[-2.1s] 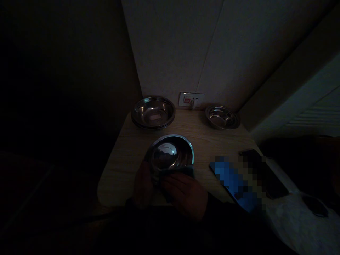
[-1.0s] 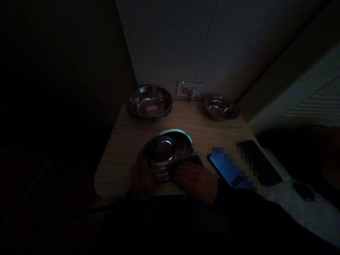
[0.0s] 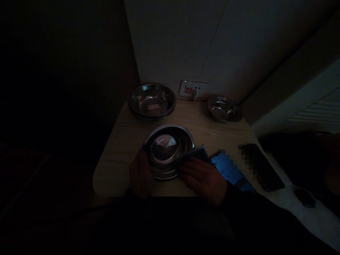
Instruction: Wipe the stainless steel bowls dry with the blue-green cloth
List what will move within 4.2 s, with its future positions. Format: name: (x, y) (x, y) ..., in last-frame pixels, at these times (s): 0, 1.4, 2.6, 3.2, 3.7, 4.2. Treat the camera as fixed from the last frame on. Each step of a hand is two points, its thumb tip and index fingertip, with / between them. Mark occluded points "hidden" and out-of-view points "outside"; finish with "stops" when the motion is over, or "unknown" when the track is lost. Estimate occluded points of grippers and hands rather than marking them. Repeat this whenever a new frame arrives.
stainless steel bowl: (168, 152) hidden (164, 147) (161, 150) (163, 153) (166, 152)
blue-green cloth: (191, 157) (156, 174) (168, 168) (179, 165) (184, 161) (169, 173)
right hand: (182, 180)/(175, 178) (155, 171)/(145, 159) (164, 187)/(154, 176) (170, 183)/(160, 174) (174, 178)/(166, 174) (170, 184)/(162, 180)

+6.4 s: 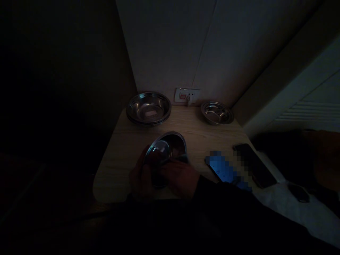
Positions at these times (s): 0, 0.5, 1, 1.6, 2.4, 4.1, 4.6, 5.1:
stainless steel bowl: (165, 153) (165, 153) (164, 154) (161, 159) (156, 157) (166, 151) (163, 155) (165, 155)
blue-green cloth: (167, 169) (164, 171) (159, 179) (181, 137) (200, 174) (173, 170) (181, 166) (165, 172)
left hand: (146, 163)/(148, 149) (145, 165)/(149, 149) (146, 165)/(149, 150) (144, 163)/(146, 149) (135, 167)/(138, 152) (155, 162)/(146, 149) (145, 163)/(145, 149) (145, 163)/(146, 151)
right hand: (166, 177)/(157, 173) (164, 181)/(152, 175) (160, 185)/(147, 175) (183, 151)/(175, 145) (207, 159)/(201, 151) (167, 185)/(158, 174) (177, 185)/(167, 172) (165, 186)/(157, 173)

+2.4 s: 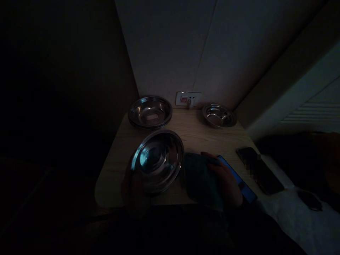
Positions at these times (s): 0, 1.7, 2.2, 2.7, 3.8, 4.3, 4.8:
stainless steel bowl: (157, 161) (168, 155) (164, 159) (166, 159) hidden (167, 158) (165, 158)
blue-green cloth: (202, 178) (174, 175) (183, 170) (166, 176) (165, 181) (175, 172) (164, 162)
left hand: (136, 171)/(139, 156) (156, 167)/(148, 153) (146, 167)/(147, 153) (146, 167)/(147, 154) unknown
right hand: (209, 163)/(202, 154) (168, 191)/(159, 179) (179, 190)/(168, 176) (166, 190)/(158, 178) (164, 198)/(154, 180) (170, 190)/(162, 176) (154, 180)/(146, 163)

